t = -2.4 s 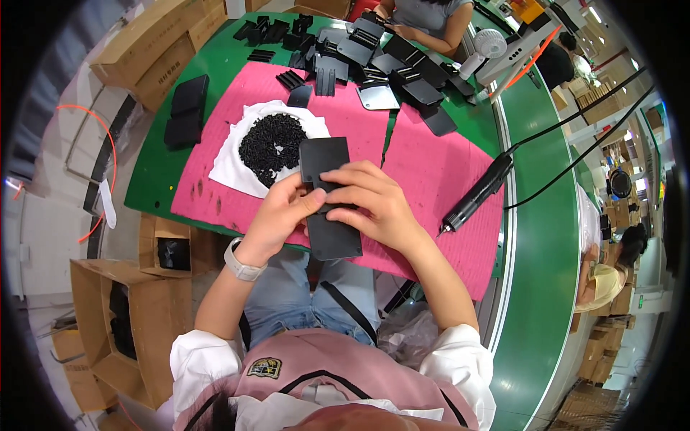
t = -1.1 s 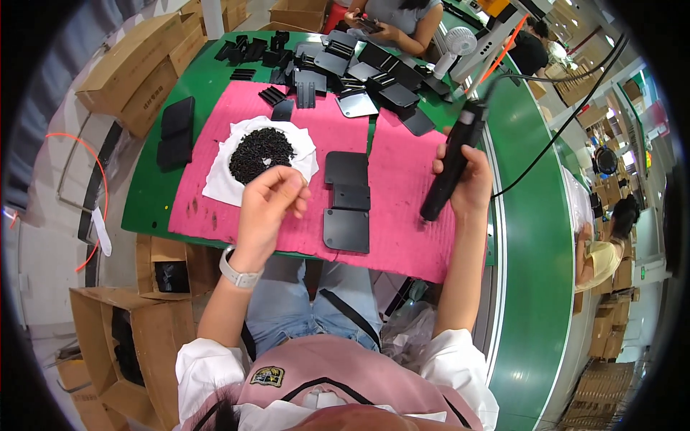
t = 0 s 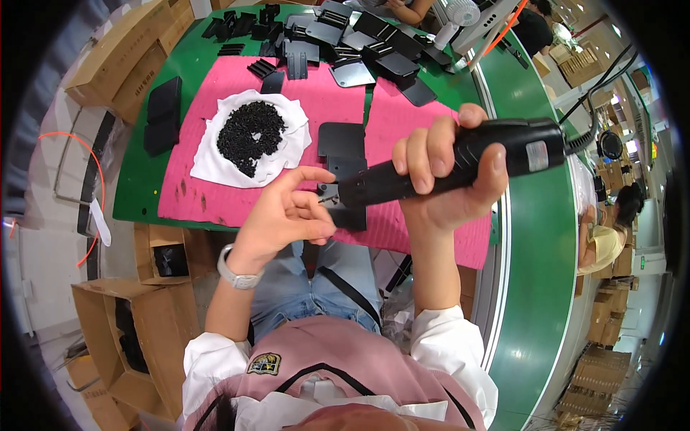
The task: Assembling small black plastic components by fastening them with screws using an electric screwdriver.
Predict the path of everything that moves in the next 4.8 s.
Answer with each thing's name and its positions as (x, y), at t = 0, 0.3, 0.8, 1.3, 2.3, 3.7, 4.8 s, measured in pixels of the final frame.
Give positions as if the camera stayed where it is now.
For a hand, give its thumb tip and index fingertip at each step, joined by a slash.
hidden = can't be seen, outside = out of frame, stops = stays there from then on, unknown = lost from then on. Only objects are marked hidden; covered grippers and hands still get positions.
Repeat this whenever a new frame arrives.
black electric screwdriver: (447, 164) (440, 124) (390, 105) (384, 98) (448, 152) (446, 151) (449, 119)
left hand: (325, 214)/(323, 179) (311, 173)/(306, 152) (329, 169)/(324, 154) (327, 171)/(325, 158) (323, 184)/(328, 170) (326, 189)/(328, 176) (333, 174)/(318, 149)
right hand: (508, 157)/(466, 113) (413, 119)/(411, 90) (324, 138)/(339, 112) (319, 141)/(329, 115) (502, 163)/(457, 114) (478, 152)/(439, 111) (413, 119)/(410, 105)

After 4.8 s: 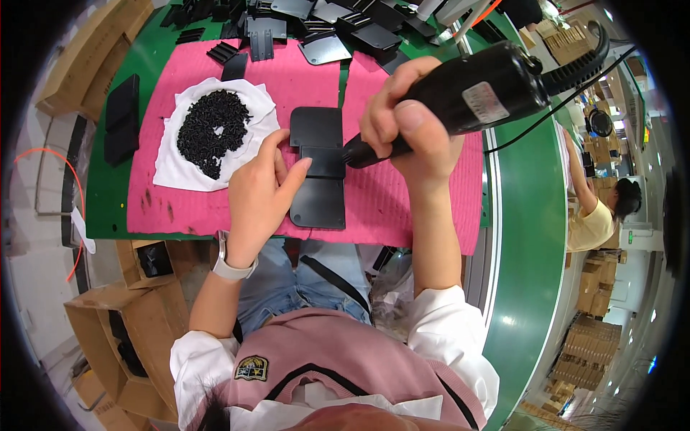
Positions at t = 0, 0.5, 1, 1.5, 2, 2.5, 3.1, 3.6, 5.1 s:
black electric screwdriver: (447, 106) (435, 97) (464, 123) (470, 142) stops
black hinged plastic stand: (318, 167) (318, 167) (318, 167) (293, 210) (158, 245) hidden hidden hidden hidden
black hinged plastic stand: hidden hidden hidden hidden hidden (369, 23) (190, 156) (210, 186) (319, 171)
small ribbed black hinge cover: (262, 45) (262, 45) (262, 45) (262, 45) (262, 45) (262, 45) (262, 45) (263, 38) (323, 166)
left hand: (307, 163)/(289, 137) (305, 164)/(288, 140) (316, 203)/(287, 153) (261, 213)/(223, 190) (117, 261)/(124, 235) (100, 349)/(105, 336) (180, 173)/(197, 145) (201, 190)/(203, 159) (208, 116)/(204, 113)
right hand: (399, 104)/(395, 85) (387, 107)/(382, 89) (450, 114)/(456, 86) (320, 238)/(303, 191) (297, 225)/(269, 218) (370, 27)/(376, 9) (252, 175)/(228, 149) (257, 51)/(270, 20) (361, 166)/(367, 151)

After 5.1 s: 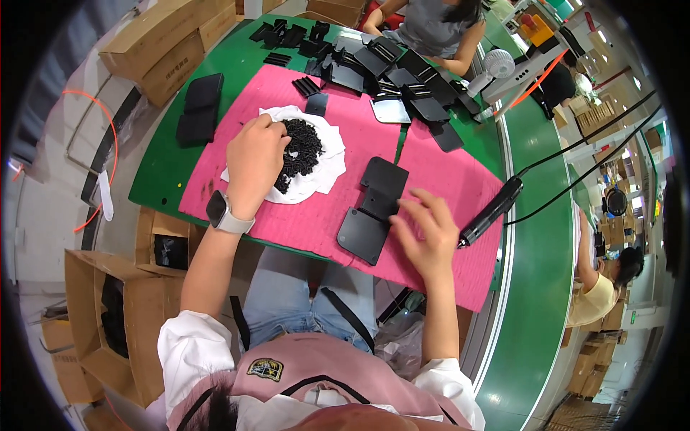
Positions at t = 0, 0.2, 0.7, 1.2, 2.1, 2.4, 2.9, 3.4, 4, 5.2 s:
black electric screwdriver: (492, 211) (492, 211) (483, 201) (495, 241) (477, 187) (459, 165) (446, 148) (451, 147) (475, 177) (486, 187)
left hand: (285, 137)/(282, 133) (285, 132)/(280, 131) (290, 143)/(291, 142) (353, 220)/(358, 225) (356, 192)/(354, 172) (365, 195)/(368, 180) (362, 197)/(368, 179) (364, 197)/(370, 181) (357, 179)/(359, 165) (372, 205)/(371, 178)
right hand: (404, 216)/(413, 204) (484, 206)/(499, 200) (481, 197)/(488, 187) (556, 278)/(550, 204) (463, 181)/(458, 149) (411, 164)/(421, 144) (391, 155)/(402, 141) (387, 166)/(398, 149) (520, 170)/(496, 142) (524, 178)/(494, 149)

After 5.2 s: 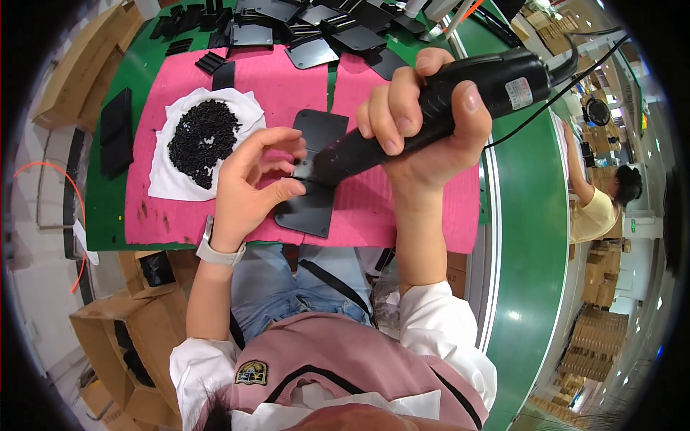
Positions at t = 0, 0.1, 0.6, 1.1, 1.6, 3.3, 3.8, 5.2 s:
black electric screwdriver: (431, 116) (454, 113) (444, 111) (438, 109) (436, 112) (452, 136) stops
black hinged plastic stand: (312, 172) (312, 172) (312, 172) (312, 172) (312, 172) (90, 308) hidden hidden
black hinged plastic stand: hidden hidden hidden hidden hidden (359, 45) (354, 31) (207, 212)
right hand: (489, 93)/(433, 61) (473, 109)/(422, 70) (401, 125)/(393, 95) (371, 132)/(373, 103) (376, 139)/(373, 107) (290, 111)/(292, 79) (347, 44)/(376, 29) (239, 215)/(223, 197)

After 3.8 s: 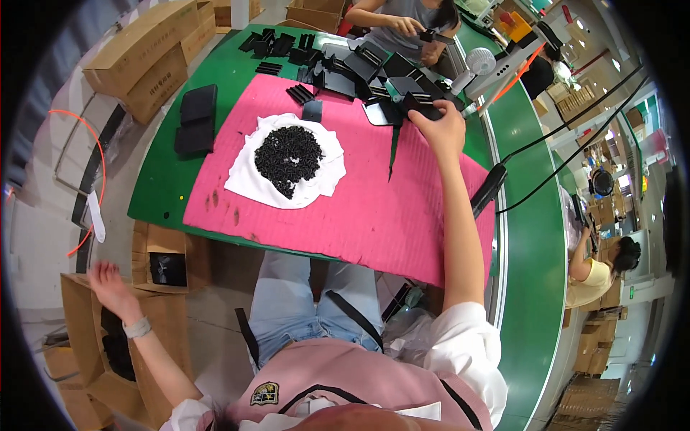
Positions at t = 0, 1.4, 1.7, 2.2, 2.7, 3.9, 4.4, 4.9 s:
black electric screwdriver: (487, 190) (487, 190) (487, 190) (487, 190) (470, 191) (491, 220) (486, 177) (467, 152)
black hinged plastic stand: (418, 105) (293, 214) (316, 219) (378, 203) stops
small ribbed black hinge cover: hidden (306, 211) (317, 219) (383, 199) stops
left hand: (93, 274)/(100, 261) (279, 203)/(287, 189) (309, 207)/(316, 196) (287, 148)/(281, 141) (288, 137)/(283, 136) (367, 242)/(367, 236) (368, 195)/(351, 180) (366, 193)/(355, 186)
right hand: (410, 114)/(432, 105) (317, 225)/(313, 206) (326, 236)/(322, 217) (436, 205)/(447, 188) (461, 180)/(489, 178) (538, 238)/(507, 198) (500, 173)/(472, 148) (423, 153)/(419, 146)

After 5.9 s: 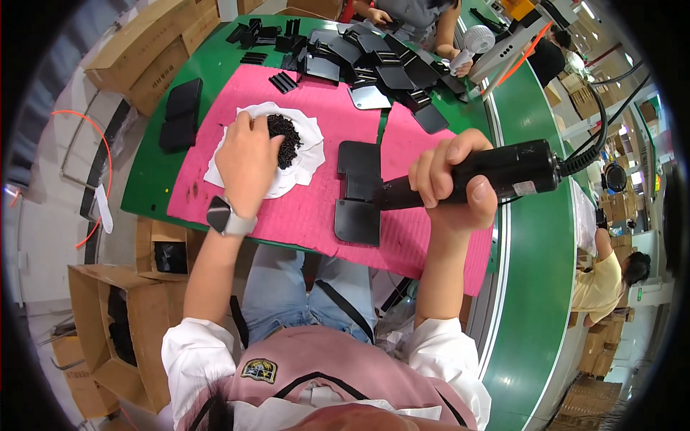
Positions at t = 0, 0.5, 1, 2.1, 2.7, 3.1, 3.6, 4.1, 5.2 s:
black electric screwdriver: (469, 177) (458, 176) (459, 175) (470, 196) (473, 154) (466, 144) (459, 139) (484, 173) (449, 198)
black hinged plastic stand: (359, 192) (359, 192) (359, 192) (359, 192) (359, 192) (359, 192) (359, 192) (359, 192) (179, 242)
left hand: (280, 136)/(267, 126) (271, 129)/(264, 126) (277, 133)/(274, 131) (342, 189)/(352, 175) (349, 199)/(343, 173) (350, 199)/(344, 173) (349, 201)/(343, 176) (350, 216)/(340, 183) (151, 235)/(158, 228)
right hand: (478, 188)/(449, 154) (434, 188)/(425, 159) (468, 181)/(437, 145) (520, 206)/(490, 167) (462, 142)/(452, 129) (438, 139)/(431, 132) (423, 142)/(420, 140) (472, 159)/(480, 141) (315, 227)/(305, 226)

